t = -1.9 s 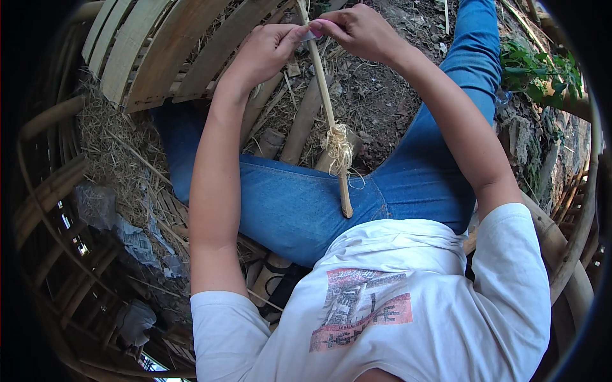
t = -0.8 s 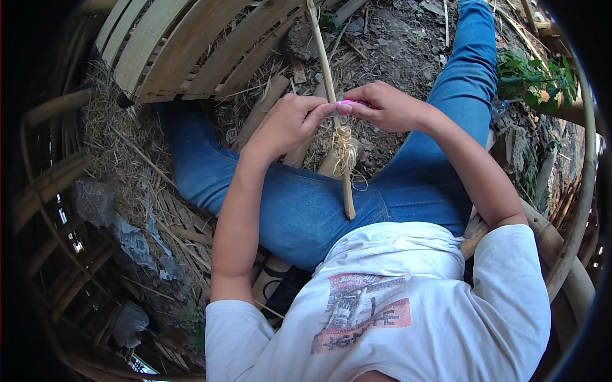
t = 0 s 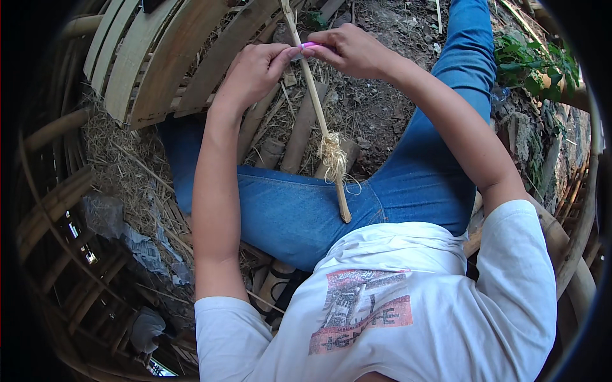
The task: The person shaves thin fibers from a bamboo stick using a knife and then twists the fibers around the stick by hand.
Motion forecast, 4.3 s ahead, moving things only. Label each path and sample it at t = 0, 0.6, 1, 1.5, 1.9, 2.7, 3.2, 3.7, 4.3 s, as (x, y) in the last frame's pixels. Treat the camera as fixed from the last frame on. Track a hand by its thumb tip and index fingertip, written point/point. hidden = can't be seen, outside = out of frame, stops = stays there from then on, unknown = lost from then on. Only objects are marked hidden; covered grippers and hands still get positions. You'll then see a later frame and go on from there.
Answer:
knife with pink handle: (302, 48) (322, 114) (332, 132) (328, 112) (324, 100) (316, 67) (338, 126) (333, 98) (334, 96)
left hand: (295, 48)/(294, 50) (320, 115)/(305, 117) (328, 133)/(308, 134) (313, 112)/(301, 118) (306, 99)/(295, 105) (313, 66)/(290, 72) (330, 127)/(307, 129) (325, 103)/(302, 102) (328, 102)/(300, 102)
right hand: (306, 49)/(306, 44) (331, 117)/(346, 109) (338, 134)/(358, 129) (334, 118)/(353, 100) (330, 106)/(349, 88) (324, 72)/(345, 65) (346, 131)/(369, 121) (339, 107)/(356, 92) (340, 107)/(360, 89)

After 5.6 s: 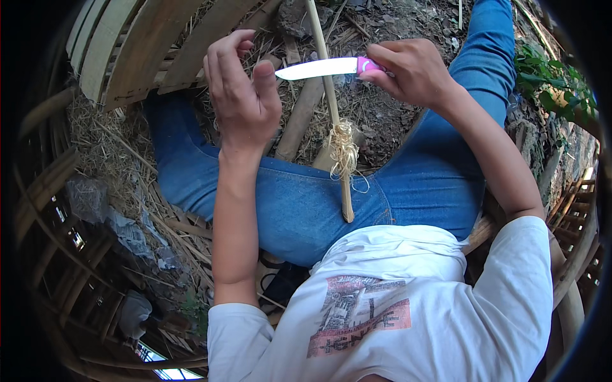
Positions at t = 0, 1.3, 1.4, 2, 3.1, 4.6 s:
knife with pink handle: (348, 65) (341, 72) (340, 70) (342, 84) (344, 79) (348, 87)
left hand: (278, 52)/(261, 32) (281, 20)/(291, 41) (280, 19)/(291, 39) (284, 47)/(313, 61) (296, 19)/(286, 29) (315, 33)/(297, 38)
right hand: (359, 76)/(377, 61) (346, 82)/(372, 70) (347, 80)/(373, 70) (366, 76)/(378, 76) (363, 73)/(376, 74) (376, 85)/(382, 82)

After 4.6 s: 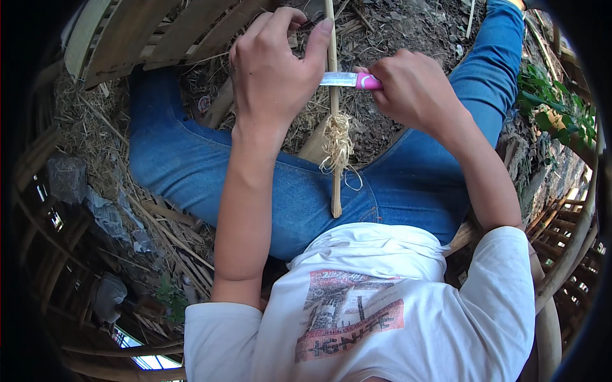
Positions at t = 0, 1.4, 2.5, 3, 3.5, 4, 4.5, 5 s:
knife with pink handle: (348, 79) (352, 85) (350, 66) (347, 61) (351, 86) (336, 43) (336, 40) (320, 126)
bamboo stick with tuft of shavings: (333, 69) (333, 69) (333, 69) (333, 69) (333, 69) (333, 69) (330, 52) (306, 108)
left hand: (325, 19)/(304, 22) (313, 75)/(324, 104) (309, 52)/(334, 80) (307, 45)/(331, 75) (310, 73)/(328, 103) (290, 30)/(310, 61) (331, 60)/(347, 76) (314, 149)/(320, 170)
right hand: (377, 81)/(384, 79) (374, 84)/(383, 84) (371, 67)/(372, 62) (373, 64)/(372, 59) (368, 84)/(377, 81) (352, 42)/(361, 44) (358, 46)/(366, 46) (337, 118)/(354, 122)

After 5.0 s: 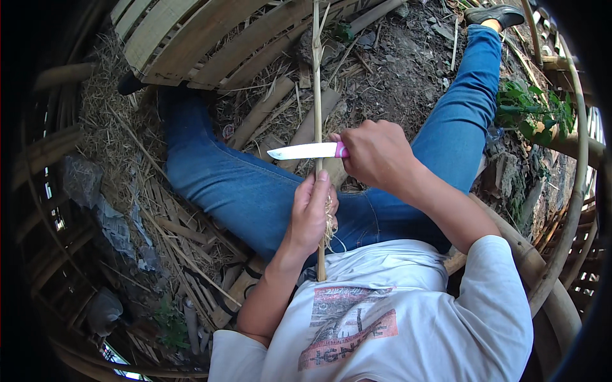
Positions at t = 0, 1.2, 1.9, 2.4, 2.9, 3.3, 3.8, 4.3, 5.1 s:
knife with pink handle: (328, 150) (317, 150) (309, 164) (332, 133) (348, 119) (361, 124) (353, 182) (349, 180) (349, 161)
bamboo stick with tuft of shavings: (318, 124) (306, 129) (278, 181) (289, 131) (324, 117) (328, 108) (328, 119) stops
left hand: (323, 166)/(328, 185) (315, 184)/(309, 180) (276, 263)/(295, 266) (289, 192)/(309, 197) (330, 174)/(353, 175) (338, 167)/(363, 168) (295, 158)/(289, 164) (317, 173)/(311, 199) (319, 149)/(318, 178)
right hand: (342, 142)/(356, 146) (334, 151)/(341, 148) (322, 163)/(331, 159) (346, 139)/(348, 135) (359, 128)/(363, 125) (371, 130)/(377, 125) (365, 171)/(385, 172) (358, 170)/(374, 174) (357, 150)/(367, 155)

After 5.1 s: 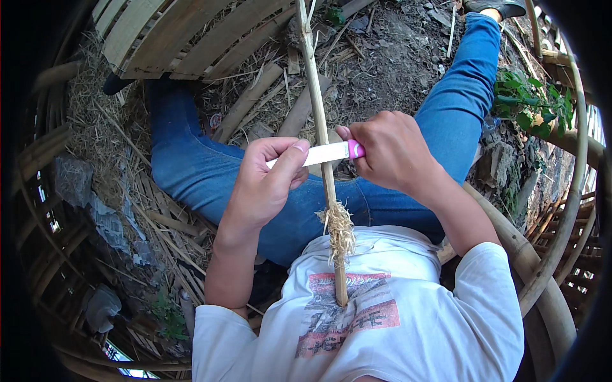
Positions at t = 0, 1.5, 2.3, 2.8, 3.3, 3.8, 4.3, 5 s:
knife with pink handle: (339, 151) (328, 72) (331, 102) (342, 177) (343, 151) (335, 108) (331, 74) (346, 163)
left hand: (308, 140)/(306, 170) (293, 52)/(304, 68) (289, 78)/(298, 96) (307, 165)/(314, 184) (311, 136)/(321, 150) (298, 89)/(312, 99) (291, 58)/(306, 69) (312, 150)/(319, 165)
right hand: (348, 140)/(359, 144) (336, 62)/(350, 70) (345, 98)/(358, 102) (358, 167)/(367, 173) (351, 141)/(368, 151) (350, 106)/(359, 110) (343, 73)/(356, 77) (350, 155)/(370, 165)

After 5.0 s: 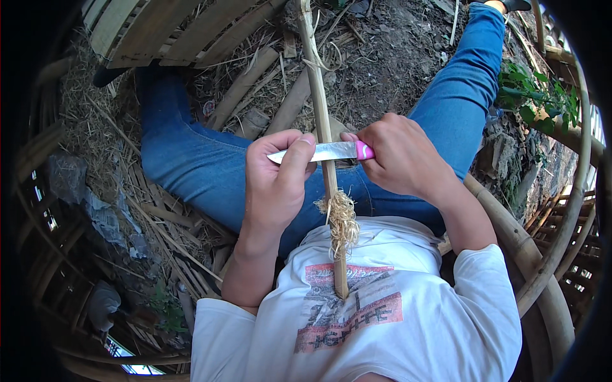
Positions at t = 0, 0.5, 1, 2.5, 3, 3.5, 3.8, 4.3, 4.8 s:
knife with pink handle: (346, 150) (341, 108) (335, 68) (331, 146) (330, 133) (322, 72) (319, 64) (323, 146) (325, 158)
left hand: (310, 137)/(318, 153) (302, 87)/(314, 103) (294, 46)/(306, 70) (306, 123)/(322, 154) (306, 108)/(321, 131) (291, 49)/(304, 77) (289, 40)/(301, 68) (305, 122)/(317, 144) (308, 136)/(321, 153)
right hand: (350, 142)/(372, 153) (357, 110)/(368, 113) (354, 75)/(362, 75) (351, 143)/(359, 140) (350, 128)/(360, 126) (341, 77)/(350, 76) (338, 68)/(347, 67) (350, 148)/(355, 144) (348, 159)/(354, 152)

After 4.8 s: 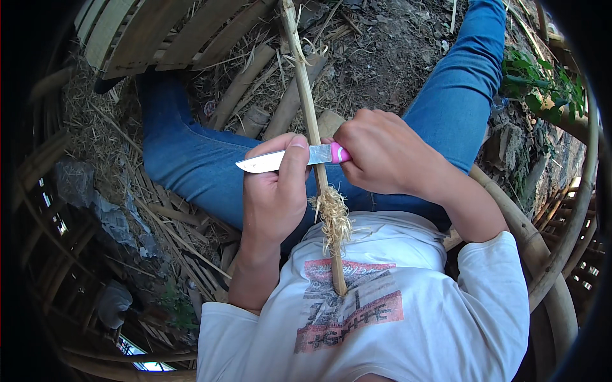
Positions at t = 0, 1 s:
knife with pink handle: (321, 154) (303, 118)
left hand: (300, 133)/(316, 149) (283, 95)/(297, 102)
right hand: (345, 153)/(351, 146) (329, 116)/(335, 111)

